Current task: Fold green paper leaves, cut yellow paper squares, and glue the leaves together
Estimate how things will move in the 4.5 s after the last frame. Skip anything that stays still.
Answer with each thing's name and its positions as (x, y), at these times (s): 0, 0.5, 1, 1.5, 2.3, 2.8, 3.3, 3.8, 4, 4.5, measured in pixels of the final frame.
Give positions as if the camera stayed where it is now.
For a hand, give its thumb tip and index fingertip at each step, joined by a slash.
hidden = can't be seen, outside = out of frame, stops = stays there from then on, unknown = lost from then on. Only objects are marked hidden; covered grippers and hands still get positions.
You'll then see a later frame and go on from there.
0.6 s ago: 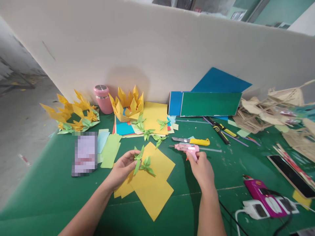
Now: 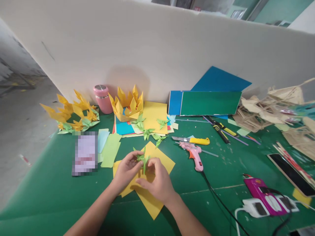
left hand: (145, 162)/(143, 154) (145, 164)/(145, 159) (145, 164)/(145, 160) (142, 167)/(145, 165) (143, 167)/(142, 154) (143, 167)/(144, 155) (146, 161)/(141, 153) (147, 163)/(142, 157) (148, 164)/(142, 158) (147, 163)/(141, 155)
right hand: (137, 177)/(148, 170) (150, 165)/(149, 166) (151, 164)/(147, 167) (149, 167)/(148, 167) (150, 166)/(147, 164) (150, 164)/(148, 166) (151, 164)/(150, 170) (149, 165)/(148, 169) (150, 165)/(148, 171) (150, 162)/(150, 166)

